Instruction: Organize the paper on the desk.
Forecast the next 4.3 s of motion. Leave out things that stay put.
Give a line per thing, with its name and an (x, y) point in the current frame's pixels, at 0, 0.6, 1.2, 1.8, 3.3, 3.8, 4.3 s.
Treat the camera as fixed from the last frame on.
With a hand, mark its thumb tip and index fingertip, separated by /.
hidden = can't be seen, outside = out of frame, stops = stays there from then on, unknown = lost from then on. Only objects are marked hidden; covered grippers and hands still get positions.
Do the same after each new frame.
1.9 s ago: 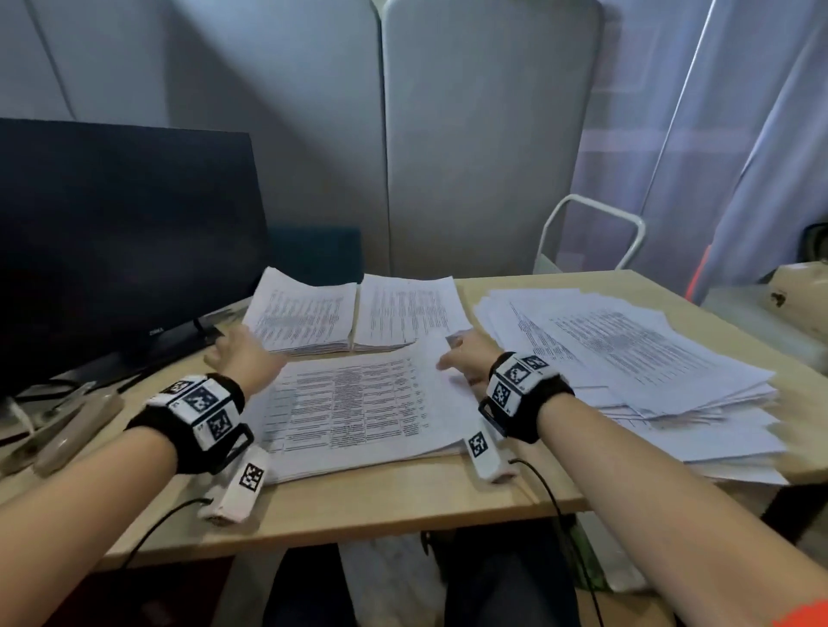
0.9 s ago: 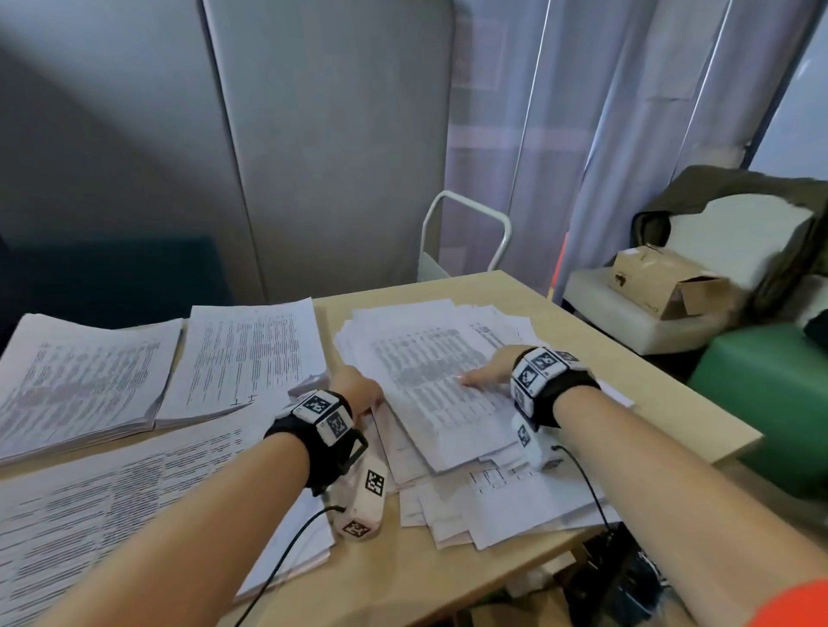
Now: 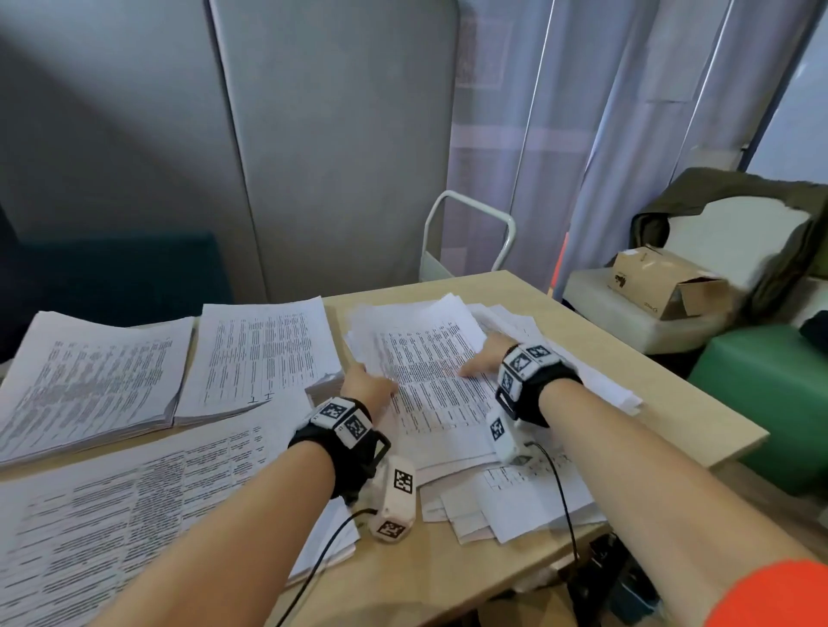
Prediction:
bunch of printed sheets: (424, 378) (443, 394) (437, 220) (403, 201) (455, 319) stops
left hand: (394, 387)/(375, 375) (409, 381)/(365, 361) (366, 225)/(353, 194) (338, 191)/(340, 184) (342, 297)/(335, 282) (340, 282)/(347, 241) (339, 286)/(350, 289)
right hand: (458, 373)/(484, 363) (455, 340)/(473, 344) (486, 233)/(496, 217) (484, 225)/(516, 222) (534, 299)/(531, 291) (542, 271)/(549, 225) (530, 275)/(532, 277)

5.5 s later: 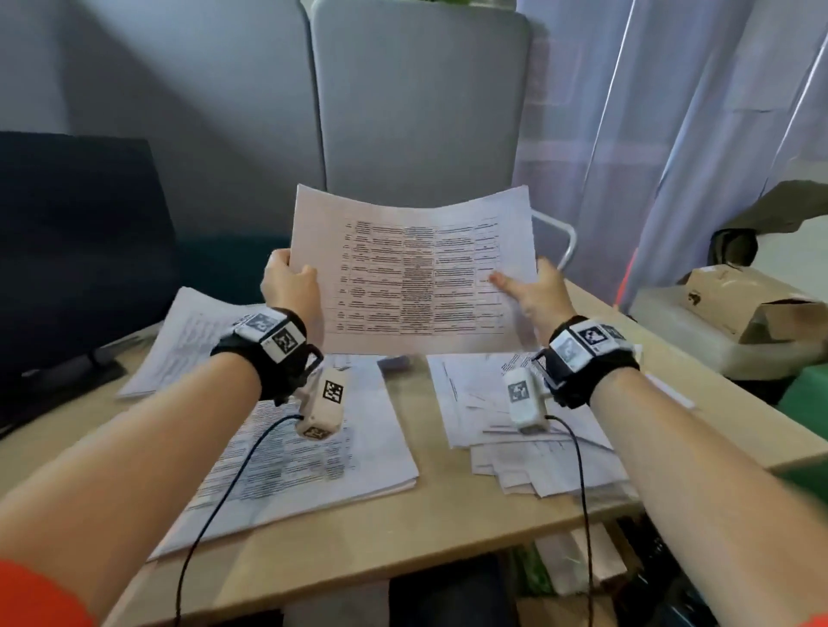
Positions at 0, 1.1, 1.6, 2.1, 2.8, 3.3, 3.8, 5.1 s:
bunch of printed sheets: (414, 274) (273, 433) stops
bunch of printed sheets: (498, 385) (548, 365) (526, 355) (519, 350) (553, 182) (503, 222) (494, 238) (530, 297)
left hand: (300, 268)/(305, 255) (455, 372)/(445, 375) (472, 360)/(451, 362) (482, 370)/(471, 348) (482, 217)/(472, 202) (446, 244)/(447, 243) (392, 274)/(390, 269) (426, 294)/(419, 269)
right hand: (489, 272)/(501, 262) (578, 368)/(602, 369) (542, 361)/(581, 334) (534, 357)/(556, 337) (574, 217)/(590, 213) (542, 254)/(564, 245) (551, 291)/(548, 294) (615, 259)/(630, 241)

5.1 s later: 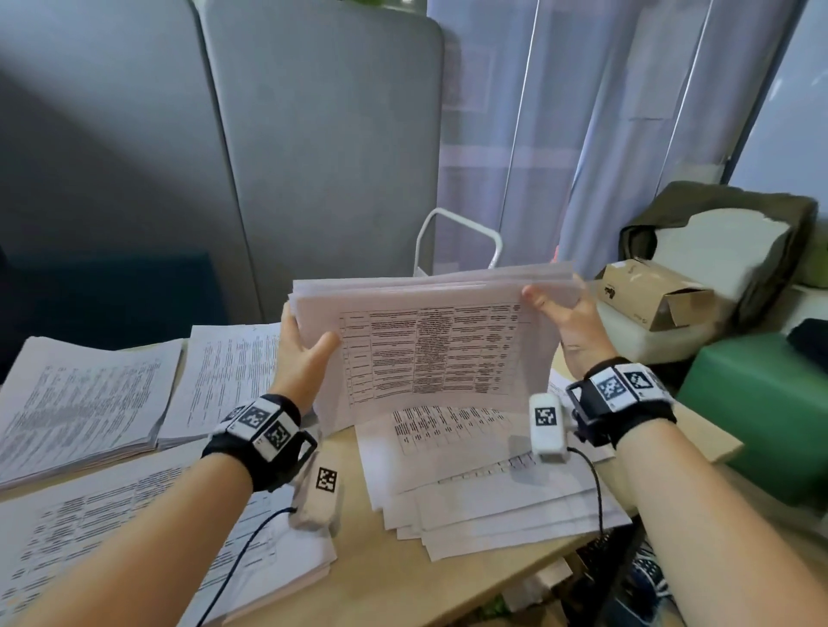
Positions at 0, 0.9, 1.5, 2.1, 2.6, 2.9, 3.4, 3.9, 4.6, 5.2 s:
bunch of printed sheets: (433, 349) (428, 342) (426, 343) (442, 334) (447, 334) (427, 296) (192, 409) (177, 504) (129, 512) (129, 512)
bunch of printed sheets: (453, 433) (453, 433) (453, 433) (453, 433) (453, 433) (453, 433) (453, 433) (453, 433) (438, 396) (431, 386)
left hand: (331, 333)/(320, 305) (333, 310)/(333, 271) (322, 323)/(335, 314) (343, 326)/(344, 320) (359, 369)/(363, 364) (307, 316)/(308, 310) outside outside (389, 404)/(377, 406) (392, 396)/(372, 377)
right hand: (529, 284)/(543, 259) (502, 295)/(530, 233) (509, 298)/(528, 255) (519, 313)/(517, 301) (505, 356)/(508, 346) (496, 314)/(502, 304) (287, 423)/(289, 414) (290, 469)/(297, 450) (505, 391)/(534, 384) (475, 402)/(500, 394)

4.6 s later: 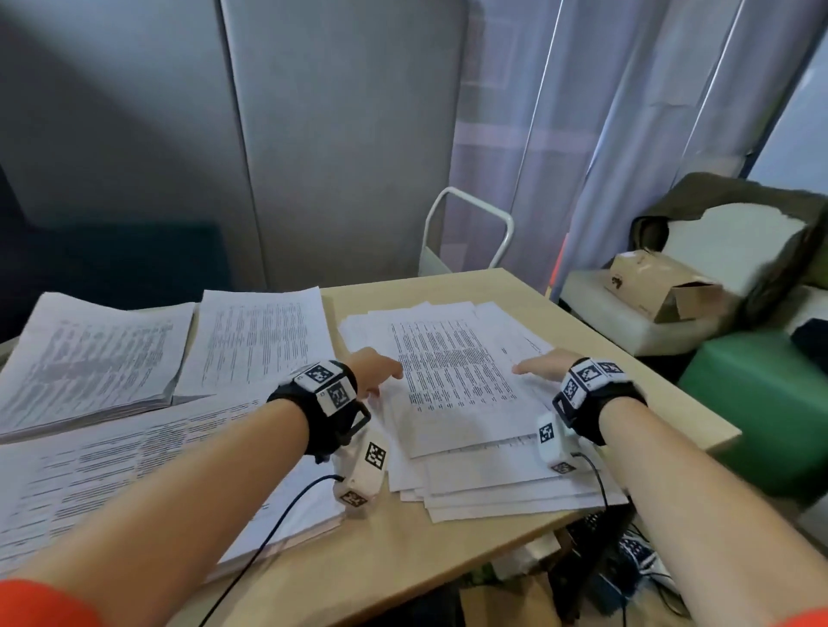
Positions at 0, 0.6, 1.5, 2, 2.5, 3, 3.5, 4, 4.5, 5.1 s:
bunch of printed sheets: (450, 368) (443, 359) (451, 362) (449, 354) (447, 358) (454, 210) (429, 224) (426, 236) (435, 238) (404, 225)
left hand: (399, 375)/(387, 377) (401, 368)/(381, 348) (402, 359)/(386, 359) (413, 355)/(397, 355) (416, 349)/(400, 357) (386, 214)/(377, 201) (375, 237)/(368, 226) (367, 255)/(365, 253) (370, 259)/(369, 255) (383, 248)/(379, 244)
right hand: (513, 369)/(541, 364) (482, 379)/(508, 372) (472, 369)/(512, 353) (487, 362)/(498, 348) (480, 359)/(506, 340) (497, 240)/(507, 243) (440, 241)/(452, 234) (448, 255)/(461, 255) (453, 263)/(467, 260) (464, 268)/(463, 274)

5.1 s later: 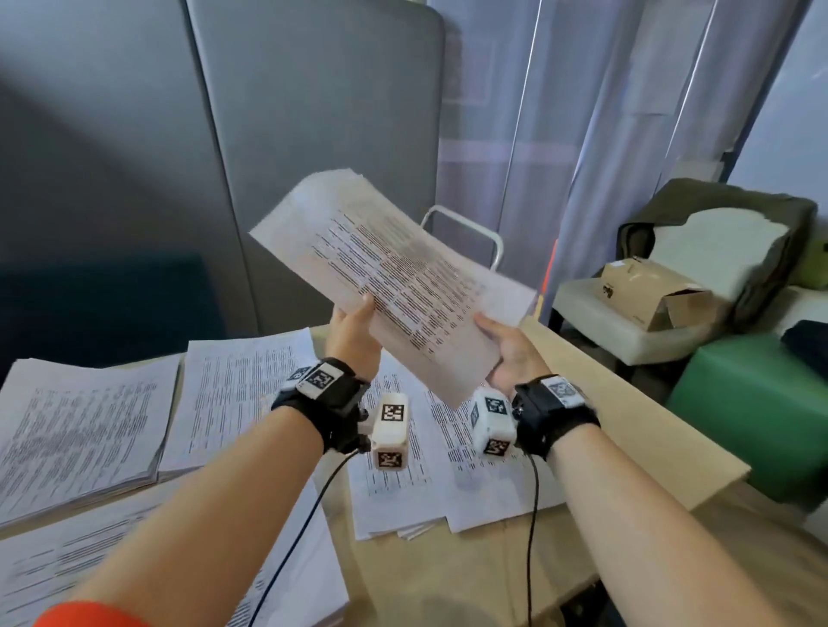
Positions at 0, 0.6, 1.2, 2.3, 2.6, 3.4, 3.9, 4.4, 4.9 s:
bunch of printed sheets: (395, 282) (452, 357) (453, 331) (412, 311) (226, 410) (166, 549) stops
bunch of printed sheets: (459, 452) (459, 452) (459, 452) (459, 452) (459, 452) (459, 452) (465, 420) (454, 400) (438, 399)
left hand: (373, 300)/(369, 294) (352, 333)/(356, 319) (368, 315)/(370, 302) (300, 305)/(300, 301) (86, 406)/(96, 406) (196, 472)/(205, 472) (404, 426)/(395, 427) (405, 409)/(386, 411) (410, 407)/(392, 400)
right hand: (459, 319)/(458, 318) (521, 344)/(519, 330) (512, 318)/(518, 318) (488, 295)/(510, 291) (363, 350)/(373, 346) (349, 414)/(368, 420) (511, 389)/(548, 403) (506, 409)/(526, 398) (469, 411)/(487, 402)

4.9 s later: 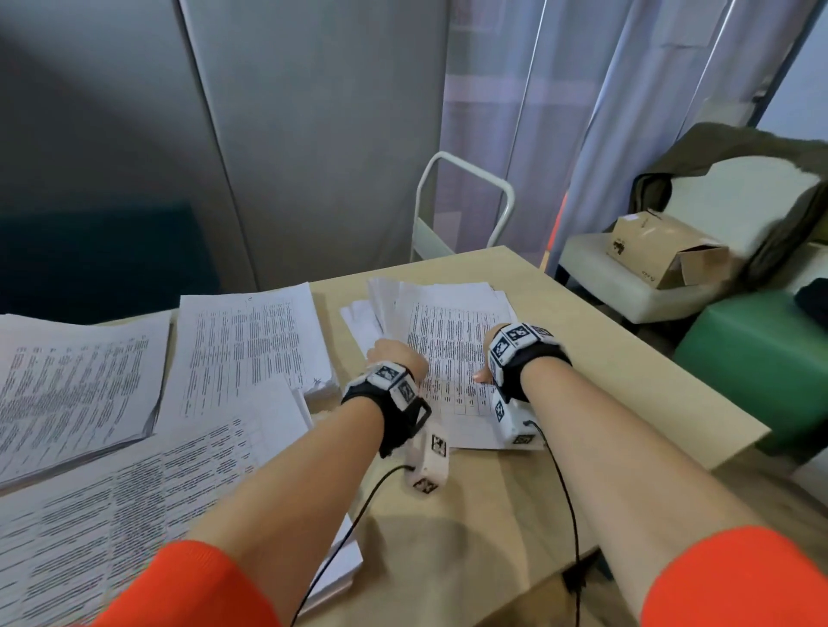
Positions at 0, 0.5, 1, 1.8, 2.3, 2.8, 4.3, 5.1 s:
bunch of printed sheets: (450, 359) (455, 355) (453, 272) (447, 266) (457, 258) (459, 209) (450, 323) (483, 267)
left hand: (418, 366)/(398, 359) (424, 321)/(393, 302) (392, 282)/(380, 251) (411, 233)/(384, 220) (404, 263)/(398, 251) (361, 251)/(349, 240) (369, 282)/(356, 265) (358, 234)/(359, 224)
right hand: (480, 371)/(500, 362) (475, 383)/(496, 369) (509, 271)/(520, 275) (477, 239)/(502, 233) (464, 306)/(480, 300) (531, 275)/(531, 265) (406, 274)/(377, 230) (571, 250)/(565, 254)

